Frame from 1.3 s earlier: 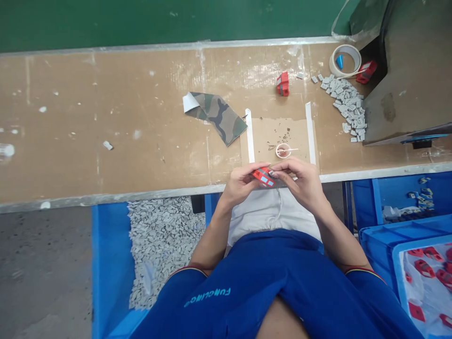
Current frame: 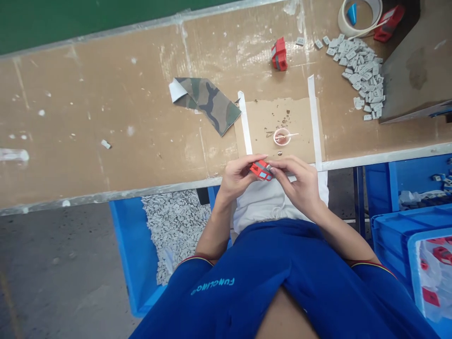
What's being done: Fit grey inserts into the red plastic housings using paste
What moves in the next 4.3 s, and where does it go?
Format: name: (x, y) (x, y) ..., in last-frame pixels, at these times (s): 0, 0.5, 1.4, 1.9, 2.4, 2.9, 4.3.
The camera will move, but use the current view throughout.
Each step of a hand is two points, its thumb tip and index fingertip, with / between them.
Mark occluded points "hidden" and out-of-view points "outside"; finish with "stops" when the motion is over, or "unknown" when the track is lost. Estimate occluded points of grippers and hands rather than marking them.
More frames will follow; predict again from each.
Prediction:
right hand: (273, 169)/(266, 167) (273, 169)/(269, 178) (271, 167)/(268, 170) (270, 169)/(270, 175) (266, 170)/(271, 177) (270, 171)/(271, 176) (267, 173)/(266, 178)

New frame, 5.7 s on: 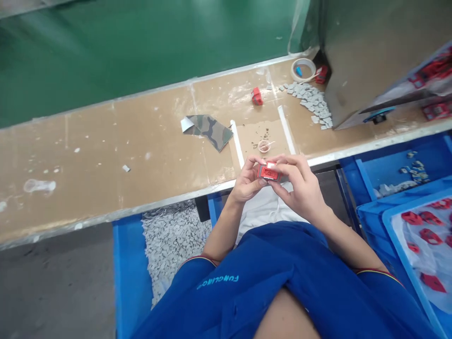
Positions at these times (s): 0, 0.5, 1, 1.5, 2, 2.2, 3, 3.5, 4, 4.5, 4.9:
red plastic housing: (270, 172) (405, 159) (433, 114) hidden hidden hidden hidden hidden hidden hidden hidden
red plastic housing: (256, 96) (256, 96) (256, 96) (253, 100) (236, 154) (240, 162) (253, 168) stops
thin white paste stick: (268, 144) (268, 144) (268, 144) (268, 144) (267, 145) (267, 143) (260, 157) (258, 160) (268, 148) stops
left hand: (267, 184)/(263, 166) (299, 176)/(304, 150) (245, 116)/(243, 113) (258, 103)/(254, 94) (232, 158)/(236, 144) (244, 166)/(243, 155) (254, 171)/(255, 161) stops
right hand: (274, 179)/(268, 171) (389, 161)/(395, 152) (413, 121)/(431, 112) (344, 142)/(343, 137) (267, 144)/(267, 144) (268, 140)/(267, 141) (265, 155)/(267, 156) (260, 159)/(262, 159) (272, 145)/(273, 147) (297, 128)/(294, 123) (316, 119)/(312, 121)

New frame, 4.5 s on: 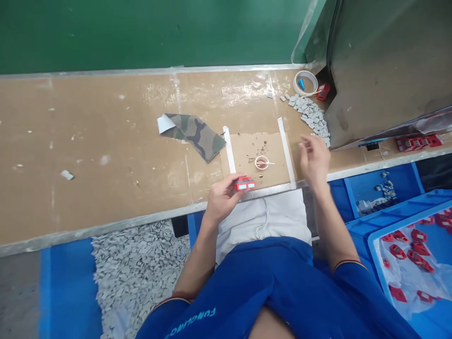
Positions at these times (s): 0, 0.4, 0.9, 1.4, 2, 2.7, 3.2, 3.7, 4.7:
small grey insert: hidden hidden (275, 169) (249, 183) hidden hidden hidden hidden hidden
right hand: (299, 147)/(294, 140) (315, 137)/(309, 137) (278, 165)/(274, 165) (251, 184)/(250, 187) (252, 189)/(250, 196) (251, 186)/(247, 186) (251, 188)/(250, 193) stops

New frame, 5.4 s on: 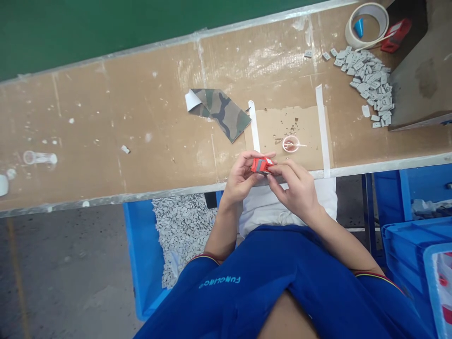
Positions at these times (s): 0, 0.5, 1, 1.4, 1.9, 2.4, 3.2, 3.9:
red plastic housing: (261, 166) (267, 167) (269, 168) (270, 168) (274, 186) (340, 193) outside outside
left hand: (265, 176)/(264, 159) (270, 179)/(272, 162) (273, 180)/(274, 165) (274, 181)/(273, 163) (270, 195)/(279, 163) (336, 218)/(340, 180) (392, 187)/(370, 176) (405, 191)/(381, 180)
right hand: (270, 175)/(266, 174) (275, 176)/(280, 183) (275, 176)/(282, 185) (277, 175)/(278, 182) (286, 208)/(275, 199) (353, 208)/(347, 214) outside outside

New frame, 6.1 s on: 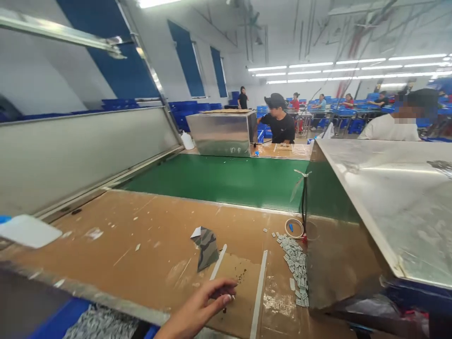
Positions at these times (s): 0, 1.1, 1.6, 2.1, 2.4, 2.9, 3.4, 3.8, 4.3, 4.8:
thin white paste stick: hidden hidden hidden (231, 300) (231, 300) (231, 300) (233, 299) (235, 298) (236, 295) (220, 312)
bunch of red plastic housings: hidden hidden hidden outside (239, 239) (227, 237) (235, 236) stops
red plastic housing: hidden hidden hidden hidden hidden hidden (188, 332) (214, 324) (216, 317) (217, 321)
left hand: (231, 296)/(237, 286) (232, 303)/(239, 294) (221, 309)/(234, 301) (173, 334)/(191, 328) outside/(169, 331) outside/(175, 332) outside/(205, 321) outside/(222, 320) (213, 331)/(223, 312) (215, 332)/(222, 316)

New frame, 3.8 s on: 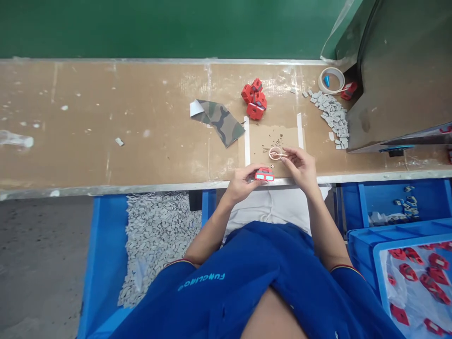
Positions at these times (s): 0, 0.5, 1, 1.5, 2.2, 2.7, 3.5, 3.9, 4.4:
thin white paste stick: (280, 154) (282, 151) (273, 165) (272, 167) (280, 153) stops
right hand: (282, 158)/(281, 152) (289, 147)/(289, 150) (280, 167)/(283, 167) (277, 169)/(278, 169) (311, 149)/(307, 142) (333, 148)/(327, 145) (270, 174)/(269, 175) (270, 175)/(269, 178) (270, 181)/(267, 186)

